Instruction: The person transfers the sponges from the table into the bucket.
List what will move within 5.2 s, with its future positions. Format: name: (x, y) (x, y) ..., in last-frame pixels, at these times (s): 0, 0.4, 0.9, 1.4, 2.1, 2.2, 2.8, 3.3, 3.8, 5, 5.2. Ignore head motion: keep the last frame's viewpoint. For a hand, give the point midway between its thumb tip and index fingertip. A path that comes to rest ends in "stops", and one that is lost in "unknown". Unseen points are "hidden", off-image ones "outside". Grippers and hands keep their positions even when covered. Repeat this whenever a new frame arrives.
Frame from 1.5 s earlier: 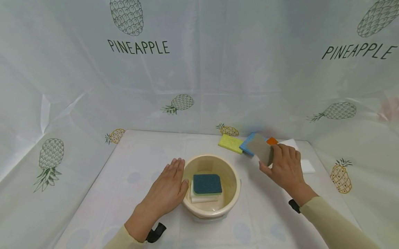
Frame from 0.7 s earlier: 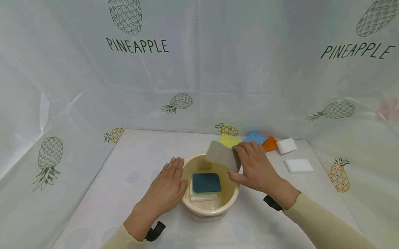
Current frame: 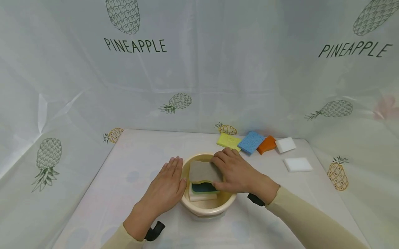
white foam sponge: (298, 165) (298, 165) (298, 165) (298, 165) (298, 165) (298, 165) (298, 165) (298, 165) (297, 164) (282, 156) (275, 156)
right hand: (213, 174) (212, 175) (211, 175) (219, 167) (263, 153) (268, 153) (304, 155) (310, 164) (306, 166) (294, 164) (287, 162)

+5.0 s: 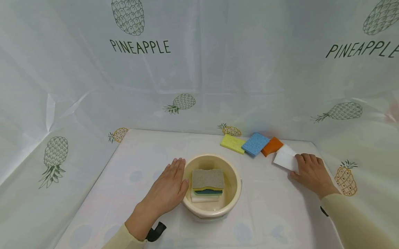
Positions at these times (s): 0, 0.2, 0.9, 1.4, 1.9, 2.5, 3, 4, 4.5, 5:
white foam sponge: (286, 158) (279, 159) (257, 153) (239, 150) (220, 161) (212, 177) (209, 183) (206, 202) stops
right hand: (300, 167) (293, 165) (271, 157) (252, 152) (232, 164) (222, 181) (217, 186) (222, 181) (246, 160) (279, 151)

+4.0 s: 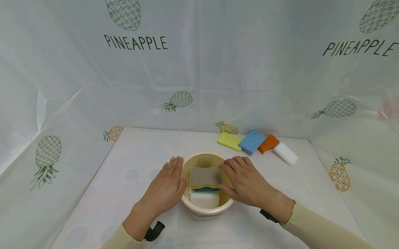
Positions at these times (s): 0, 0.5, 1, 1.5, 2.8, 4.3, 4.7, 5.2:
white foam sponge: (286, 154) (286, 154) (286, 154) (286, 154) (283, 154) (270, 150) (256, 146) (232, 153)
right hand: (221, 179) (244, 158) (276, 148) (294, 152) (296, 163) (284, 157) (271, 154) (246, 157)

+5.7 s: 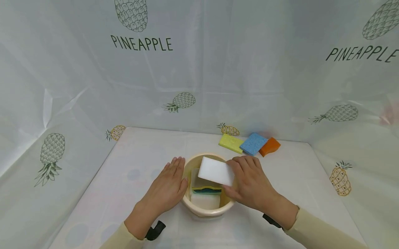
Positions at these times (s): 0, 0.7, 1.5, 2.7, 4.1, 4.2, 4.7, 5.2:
white foam sponge: (216, 171) (206, 188) (207, 196) stops
right hand: (227, 175) (217, 189) (217, 189) (253, 160) (264, 156) (264, 156) (262, 155) (270, 156)

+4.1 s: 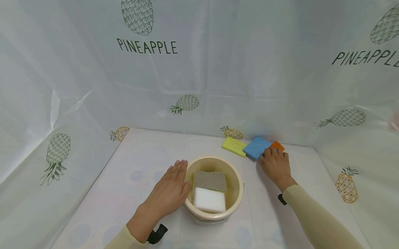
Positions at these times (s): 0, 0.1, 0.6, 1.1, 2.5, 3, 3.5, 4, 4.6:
blue sponge: (257, 147) (257, 147) (258, 147) (260, 149) (261, 149) (265, 151) (264, 151) (253, 150) (228, 157)
right hand: (268, 160) (267, 160) (266, 159) (274, 160) (271, 161) (278, 164) (278, 164) (269, 159) (244, 164)

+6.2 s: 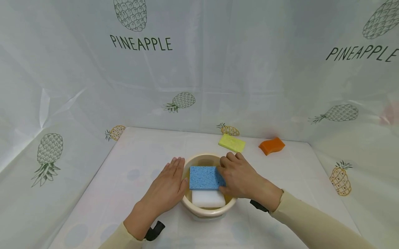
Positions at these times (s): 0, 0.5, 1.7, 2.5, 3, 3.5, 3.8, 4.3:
right hand: (221, 181) (222, 172) (252, 146) (248, 146) (244, 146) stops

